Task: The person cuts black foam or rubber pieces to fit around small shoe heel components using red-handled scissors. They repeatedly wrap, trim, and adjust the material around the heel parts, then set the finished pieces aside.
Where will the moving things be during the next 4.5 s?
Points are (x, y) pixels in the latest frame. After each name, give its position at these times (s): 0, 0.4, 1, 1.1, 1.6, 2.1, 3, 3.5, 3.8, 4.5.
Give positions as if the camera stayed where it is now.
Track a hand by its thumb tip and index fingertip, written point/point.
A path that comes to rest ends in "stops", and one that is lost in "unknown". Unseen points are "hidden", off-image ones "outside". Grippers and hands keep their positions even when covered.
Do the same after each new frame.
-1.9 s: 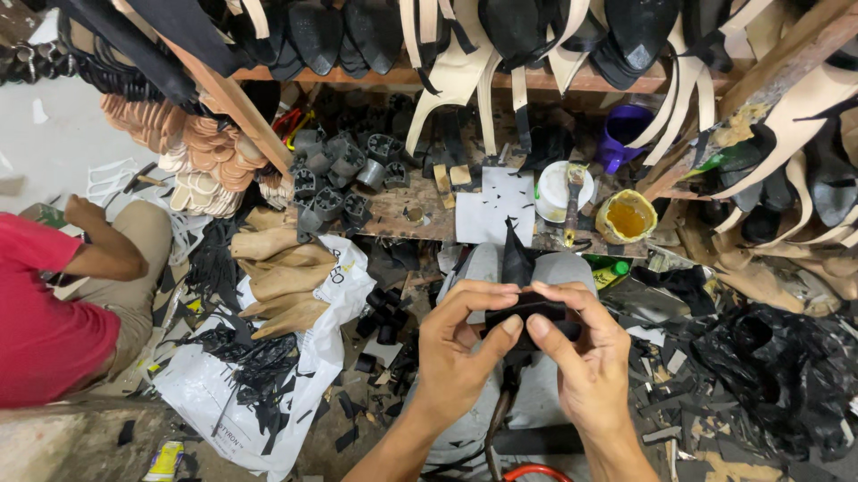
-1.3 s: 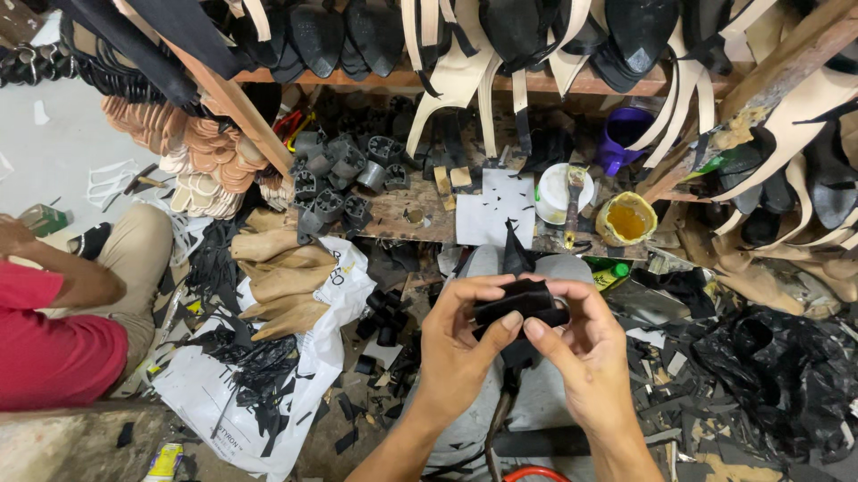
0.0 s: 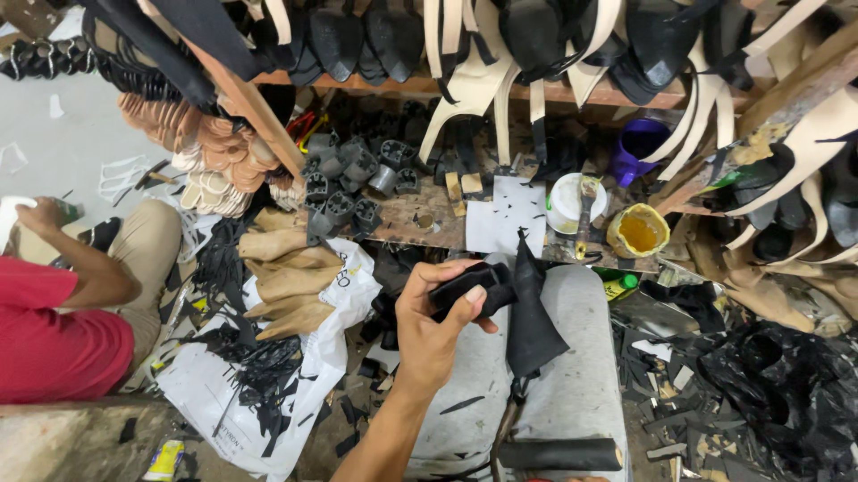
black-wrapped shoe heel: (473, 289) (471, 285) (476, 310) (477, 313) (478, 309) (476, 306) (473, 304) (477, 311) (476, 310) (478, 303)
red-handled scissors: hidden hidden (552, 401) (552, 403) (546, 394) (548, 389) (547, 381) (535, 381) (537, 371) (539, 372)
left hand: (474, 291)/(464, 275) (438, 280)/(446, 263) (489, 346)/(462, 291) (492, 351)/(464, 298) (485, 339)/(457, 289) (464, 313)/(463, 274) (460, 306)/(468, 269) (479, 322)/(474, 280) (492, 342)/(475, 280) (488, 326)/(478, 278)

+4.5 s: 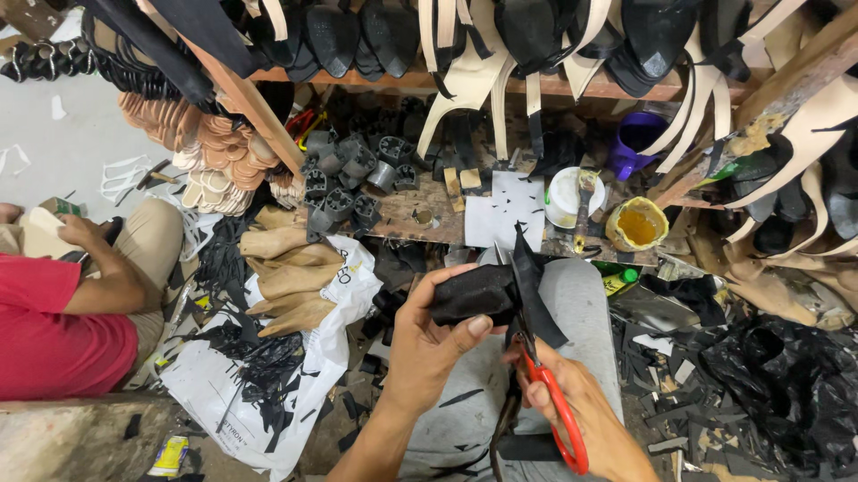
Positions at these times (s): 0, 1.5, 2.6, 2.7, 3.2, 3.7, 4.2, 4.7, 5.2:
black-wrapped shoe heel: (475, 296) (473, 281) (470, 281) (469, 281) (468, 275) (493, 303) (479, 287) (478, 290) (500, 305)
red-handled scissors: (532, 361) (543, 361) (547, 370) (547, 367) (538, 372) (541, 352) (539, 359) (539, 362) (621, 317)
left hand: (484, 318)/(475, 271) (453, 276)/(475, 262) (472, 291)/(476, 256) (472, 292)/(476, 259) (468, 296)/(475, 267) (498, 328)/(497, 287) (459, 283)/(485, 281) (457, 285)/(477, 289) (480, 301)/(498, 298)
right hand: (537, 386)/(509, 360) (530, 384)/(537, 386) (528, 389)/(543, 389) (528, 391)/(547, 392) (542, 402)/(524, 381) (543, 379)/(519, 352) (540, 387)/(525, 381) (529, 392)/(535, 383) (548, 351)/(570, 329)

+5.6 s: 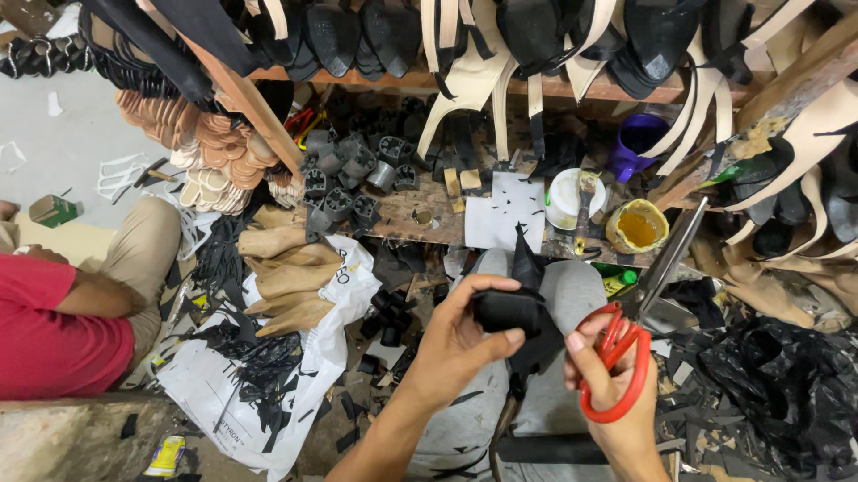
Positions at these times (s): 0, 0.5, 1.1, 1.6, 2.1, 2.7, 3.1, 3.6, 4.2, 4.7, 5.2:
black-wrapped shoe heel: (508, 313) (522, 319) (528, 326) (507, 296) (487, 274) (482, 269) (472, 266) (478, 274) (476, 280) (471, 278) (470, 301)
red-handled scissors: (630, 315) (640, 317) (638, 301) (634, 308) (548, 336) (551, 337) (551, 338) (543, 333) (542, 334) (551, 338) (543, 341)
left hand: (519, 338)/(512, 285) (528, 355)/(523, 287) (525, 355)/(527, 299) (515, 325)/(504, 269) (493, 297)/(486, 258) (495, 297)/(467, 244) (451, 277)/(473, 252) (461, 284)/(483, 262) (497, 305)/(463, 260) (433, 271)/(466, 260) (435, 266)/(480, 301)
right hand: (577, 337)/(589, 328) (571, 337)/(589, 323) (572, 323)/(589, 311) (559, 334)/(577, 327) (546, 359)/(530, 337) (538, 363)/(560, 376) (535, 360)/(537, 342) (521, 361)/(545, 331) (516, 365)/(547, 317) (529, 369)/(556, 339) (522, 387)/(553, 318)

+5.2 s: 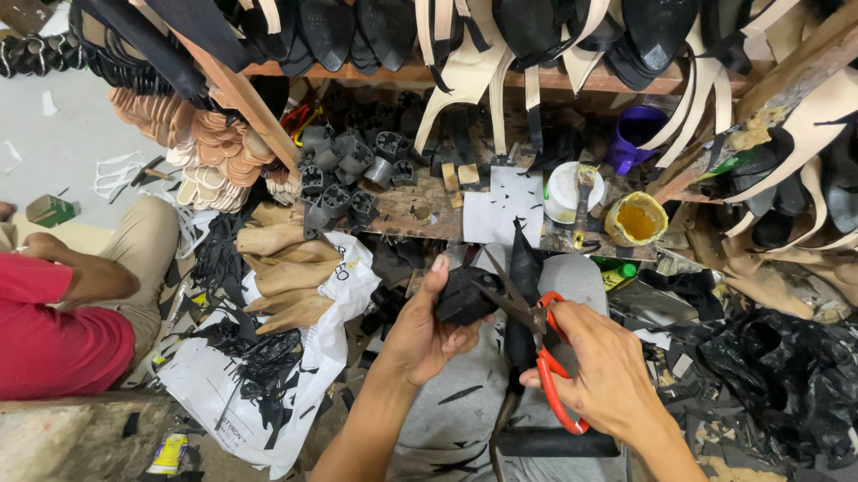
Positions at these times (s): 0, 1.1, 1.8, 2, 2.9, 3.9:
black-wrapped shoe heel: (468, 296) (462, 299) (513, 316) (510, 316) (510, 316) (520, 320)
red-handled scissors: (542, 335) (550, 347) (511, 459) stops
left hand: (433, 261)/(479, 296) (435, 268)/(477, 298) (480, 315)/(510, 275) (478, 316)/(510, 275) (484, 323)/(506, 283) (527, 352)/(509, 293)
right hand: (521, 381)/(552, 312) (526, 364)/(558, 347) (563, 358)/(576, 332) (581, 323)/(593, 305) (597, 292)/(572, 294) (574, 297)/(528, 264)

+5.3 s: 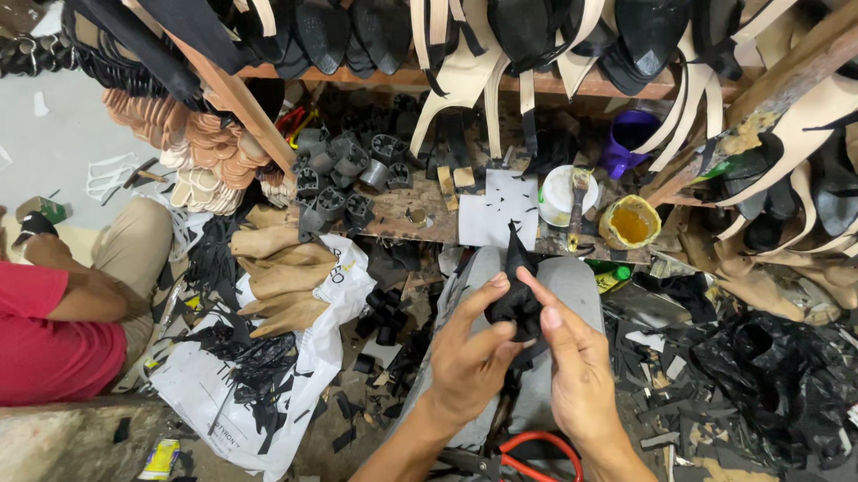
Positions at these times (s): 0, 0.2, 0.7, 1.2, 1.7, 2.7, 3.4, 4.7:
left hand: (527, 336)/(509, 319) (526, 338)/(519, 323) (519, 335)/(503, 316) (512, 330)/(509, 291) (478, 303)/(494, 267) (499, 317)/(484, 286) (533, 351)/(495, 306) (517, 352)/(511, 292)
right hand: (549, 312)/(524, 279) (543, 314)/(524, 281) (526, 333)/(512, 289) (520, 340)/(558, 271) (516, 351)/(554, 274) (545, 318)/(534, 288) (552, 319)/(514, 293) (547, 310)/(515, 283)

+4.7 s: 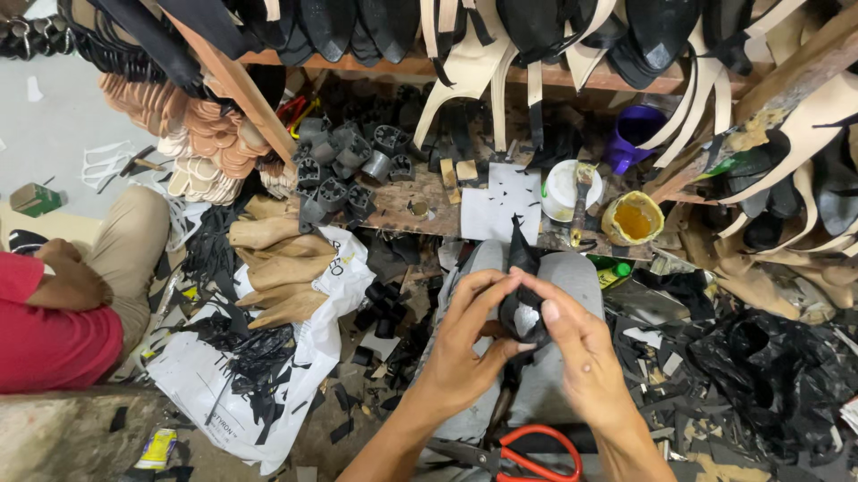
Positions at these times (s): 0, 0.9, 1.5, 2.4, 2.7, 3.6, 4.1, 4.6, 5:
black-wrapped shoe heel: (524, 316) (519, 319) (558, 323) (530, 316) (527, 322) (533, 320) (533, 322) (507, 326) (496, 341)
left hand: (520, 346)/(516, 285) (527, 349)/(516, 279) (557, 356)/(537, 299) (517, 328)/(526, 290) (509, 307)/(521, 290) (515, 338)/(524, 299) (507, 328)/(515, 307) (467, 304)/(507, 286) (465, 293)/(509, 290)
right hand: (552, 304)/(519, 277) (550, 308)/(523, 283) (582, 316)/(567, 289) (559, 336)/(533, 298) (555, 329)/(516, 310) (544, 323)/(522, 297) (551, 322)/(532, 287) (495, 348)/(530, 286) (489, 370)/(493, 324)

